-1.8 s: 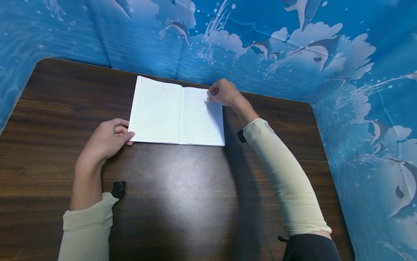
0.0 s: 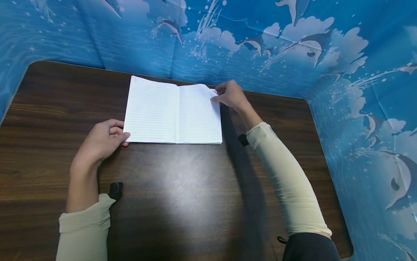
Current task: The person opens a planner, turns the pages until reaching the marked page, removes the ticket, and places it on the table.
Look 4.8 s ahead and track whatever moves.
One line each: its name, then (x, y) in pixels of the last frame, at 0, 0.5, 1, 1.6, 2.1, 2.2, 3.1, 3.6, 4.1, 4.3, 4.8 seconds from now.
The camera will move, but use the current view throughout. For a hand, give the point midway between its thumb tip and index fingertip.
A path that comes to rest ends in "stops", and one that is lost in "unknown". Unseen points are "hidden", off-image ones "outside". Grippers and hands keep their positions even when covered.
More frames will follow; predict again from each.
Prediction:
right hand: (208, 94) (209, 94) (204, 86) (195, 82) (173, 77) (169, 77) (145, 85) (141, 93) (138, 98) stops

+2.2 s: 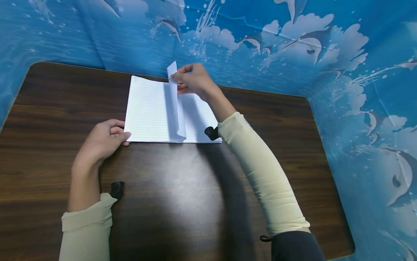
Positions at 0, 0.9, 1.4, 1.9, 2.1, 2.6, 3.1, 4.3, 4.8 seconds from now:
right hand: (168, 77) (145, 85) (141, 92) (138, 98) (138, 99) (138, 98) (155, 93) (194, 91) (207, 93)

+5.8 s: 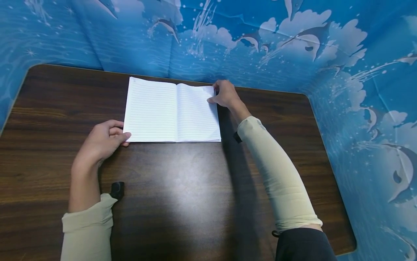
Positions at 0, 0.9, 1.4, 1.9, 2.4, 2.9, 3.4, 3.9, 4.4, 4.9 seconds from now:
right hand: (206, 94) (205, 89) (199, 84) (182, 76) (168, 70) (149, 72) (139, 76) (134, 84) (132, 92) (139, 89)

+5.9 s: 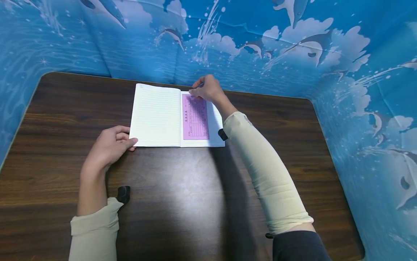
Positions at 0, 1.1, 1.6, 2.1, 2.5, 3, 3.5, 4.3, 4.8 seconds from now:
pink paper ticket: (195, 117) (195, 117) (196, 117) (194, 114) (203, 112) (213, 113) (222, 114) (237, 120) (239, 118)
right hand: (186, 90) (199, 99) (197, 99) (198, 96) (207, 94) (215, 95) (226, 97) (241, 104) (241, 103)

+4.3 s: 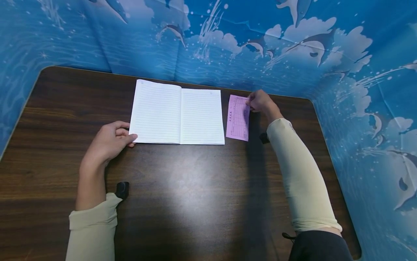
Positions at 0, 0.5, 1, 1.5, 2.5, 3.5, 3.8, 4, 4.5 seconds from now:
left hand: (128, 130) (129, 130) (129, 130) (129, 130) (129, 129) (127, 129) (126, 125) (127, 124) (133, 120)

